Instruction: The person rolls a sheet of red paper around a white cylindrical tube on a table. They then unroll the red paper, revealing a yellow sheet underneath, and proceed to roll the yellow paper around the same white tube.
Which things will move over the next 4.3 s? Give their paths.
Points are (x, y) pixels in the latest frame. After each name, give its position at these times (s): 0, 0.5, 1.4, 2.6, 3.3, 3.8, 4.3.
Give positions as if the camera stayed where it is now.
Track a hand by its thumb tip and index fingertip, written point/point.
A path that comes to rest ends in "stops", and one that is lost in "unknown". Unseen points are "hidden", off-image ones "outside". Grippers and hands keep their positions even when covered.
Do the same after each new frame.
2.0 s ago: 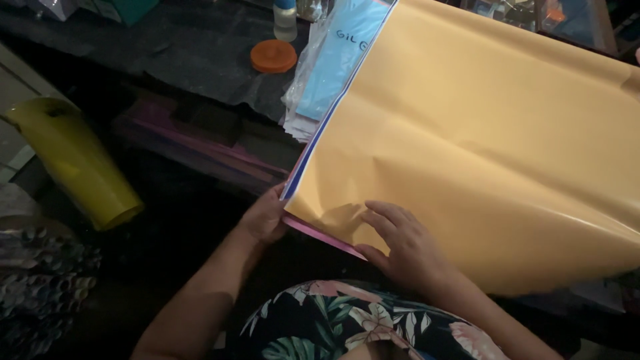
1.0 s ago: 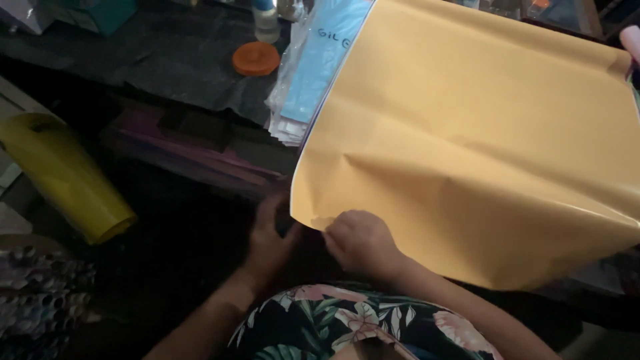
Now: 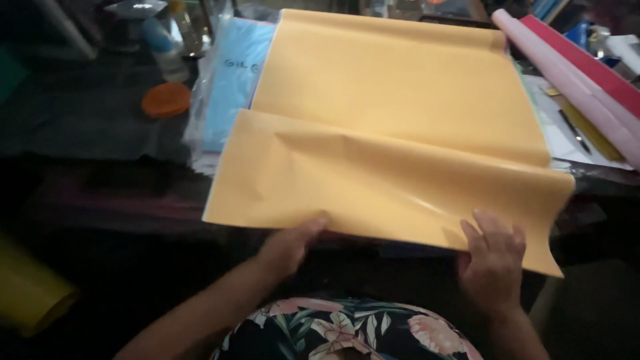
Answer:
yellow paper sheet with white back: (390, 140) (408, 76) (411, 51) (443, 40) (464, 32) (462, 48) (450, 64)
yellow paper sheet with white back: hidden hidden (434, 129) (358, 134) (371, 96) (389, 109) (390, 122)
left hand: (304, 241)/(324, 222) (345, 109)/(348, 110) (345, 74)/(344, 85) (434, 86)/(432, 73) (543, 58)/(538, 63) (530, 88)/(521, 94) (543, 123)/(537, 117)
right hand: (465, 245)/(465, 224) (495, 147)/(485, 135) (604, 84)/(628, 51) (589, 90)/(591, 88) (580, 111)/(594, 110) (578, 75)/(581, 75) (571, 80)/(575, 80)

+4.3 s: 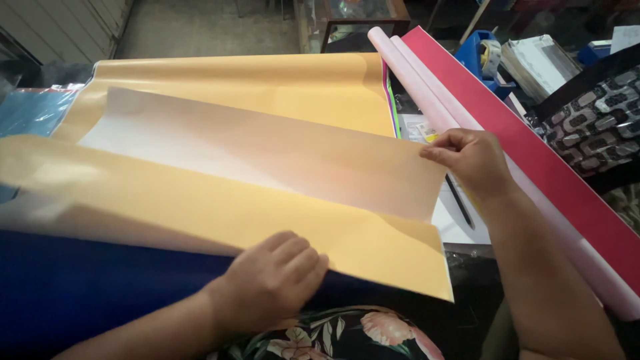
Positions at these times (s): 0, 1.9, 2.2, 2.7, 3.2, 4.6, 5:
yellow paper sheet with white back: (265, 145) (200, 223) (233, 207) (203, 221) (198, 224) (196, 230) (193, 229)
yellow paper sheet with white back: (220, 215) (156, 353) hidden hidden hidden hidden hidden
left hand: (321, 282)/(325, 261) outside outside outside outside outside/(122, 352) outside/(190, 348)
right hand: (420, 154)/(426, 152) (511, 312)/(514, 281) (456, 305)/(459, 287) (437, 321)/(455, 308) outside/(254, 356) outside outside

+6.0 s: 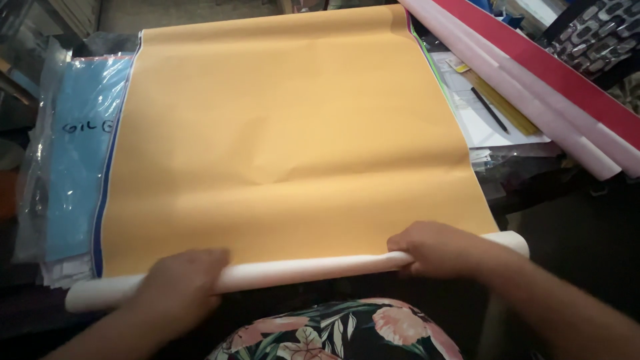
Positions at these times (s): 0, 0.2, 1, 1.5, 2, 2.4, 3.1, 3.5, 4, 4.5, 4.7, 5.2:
yellow paper sheet with white back: (285, 150) (286, 150) (286, 138) (285, 138) (282, 133) (280, 131) (298, 124) (297, 126) (287, 132) (284, 130) (289, 133) (279, 132)
left hand: (216, 297)/(225, 271) (271, 284)/(277, 267) (276, 273)/(292, 234) (261, 260)/(273, 243) (258, 259)/(264, 246) (258, 258)/(267, 248) (274, 266)/(277, 242) (274, 260)/(278, 238) (274, 253)/(280, 241) (268, 247)/(275, 234) (267, 235)/(268, 225) (256, 217)/(249, 209)
right hand: (411, 271)/(407, 266) (416, 273)/(408, 260) (394, 250)/(365, 223) (396, 254)/(371, 235) (397, 242)/(365, 215) (390, 240)/(362, 212) (394, 227)/(386, 218) (391, 225)/(379, 213) (391, 233)/(373, 218) (396, 222)/(368, 197) (398, 216)/(377, 192) (389, 198)/(380, 174)

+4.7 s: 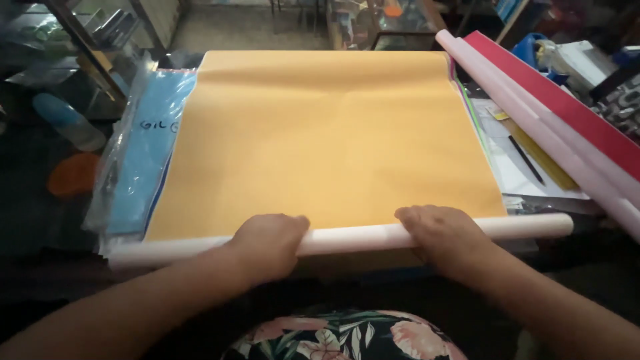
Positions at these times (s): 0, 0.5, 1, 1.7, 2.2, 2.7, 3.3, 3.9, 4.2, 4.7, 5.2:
yellow paper sheet with white back: (328, 155) (320, 152) (322, 148) (313, 140) (325, 134) (345, 121) (340, 128) (327, 123) (324, 124) (328, 116) (338, 114)
left hand: (294, 244)/(296, 234) (287, 225)/(282, 217) (267, 199)/(266, 195) (261, 179)/(260, 176) (260, 167)/(261, 164) (278, 152)/(278, 145) (284, 180)/(286, 168) (258, 159)/(255, 149) (257, 160)/(253, 149) (262, 151)/(258, 148) (290, 148)/(286, 150)
right hand: (420, 247)/(402, 221) (413, 229)/(407, 204) (407, 216)/(408, 200) (416, 170)/(421, 163) (408, 165)/(415, 153) (423, 153)/(425, 145) (427, 154)/(430, 143) (409, 135)/(414, 126) (407, 143)/(408, 133) (402, 137)/(403, 131) (401, 123)/(402, 120)

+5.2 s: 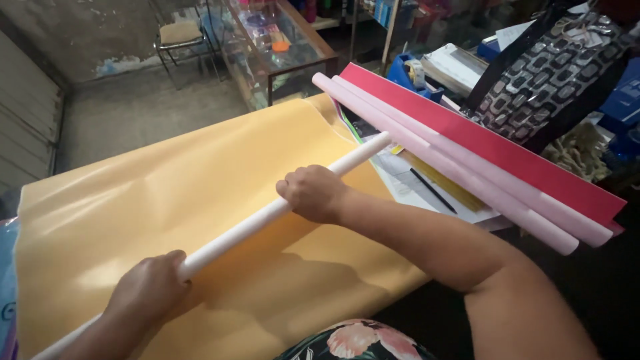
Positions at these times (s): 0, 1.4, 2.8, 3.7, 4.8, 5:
yellow paper sheet with white back: (220, 215) (225, 219) (225, 220) (226, 230) (240, 224) (246, 223)
left hand: (177, 274)/(173, 276) (196, 268)/(189, 266) (206, 272)/(200, 257) (219, 281)/(209, 268) (212, 272)/(205, 261) (201, 261)/(196, 247)
right hand: (294, 201)/(294, 196) (297, 215)/(295, 213) (300, 220)/(297, 207) (306, 229)/(313, 210) (302, 219)/(309, 204) (298, 219)/(305, 203)

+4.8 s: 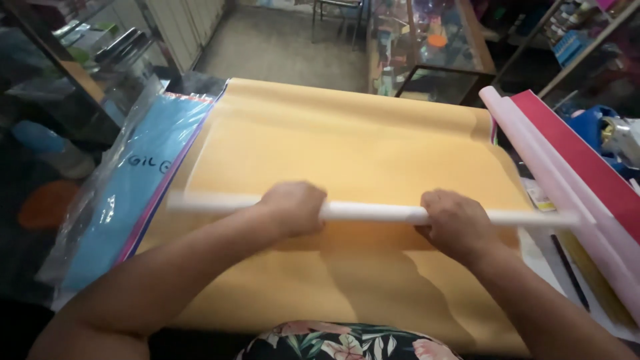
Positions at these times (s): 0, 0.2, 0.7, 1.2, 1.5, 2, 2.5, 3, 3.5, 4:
yellow paper sheet with white back: (360, 195) (365, 197) (362, 203) (354, 202) (350, 201) (357, 203) (360, 213) (360, 213) (425, 195) (410, 188)
left hand: (321, 224)/(317, 210) (315, 209)/(316, 194) (316, 226)/(307, 209) (311, 222)/(303, 199) (305, 217)/(309, 191) (315, 219)/(310, 199) (318, 229)/(308, 211) (316, 218)/(312, 206) (212, 152)/(215, 148) (207, 124)/(238, 130)
right hand: (416, 222)/(430, 212) (410, 219)/(425, 208) (410, 207)/(418, 196) (407, 210)/(414, 200) (404, 218)/(412, 203) (404, 213)/(417, 200) (406, 209)/(417, 203) (407, 227)/(412, 215) (460, 210)/(469, 204) (444, 199)/(455, 196)

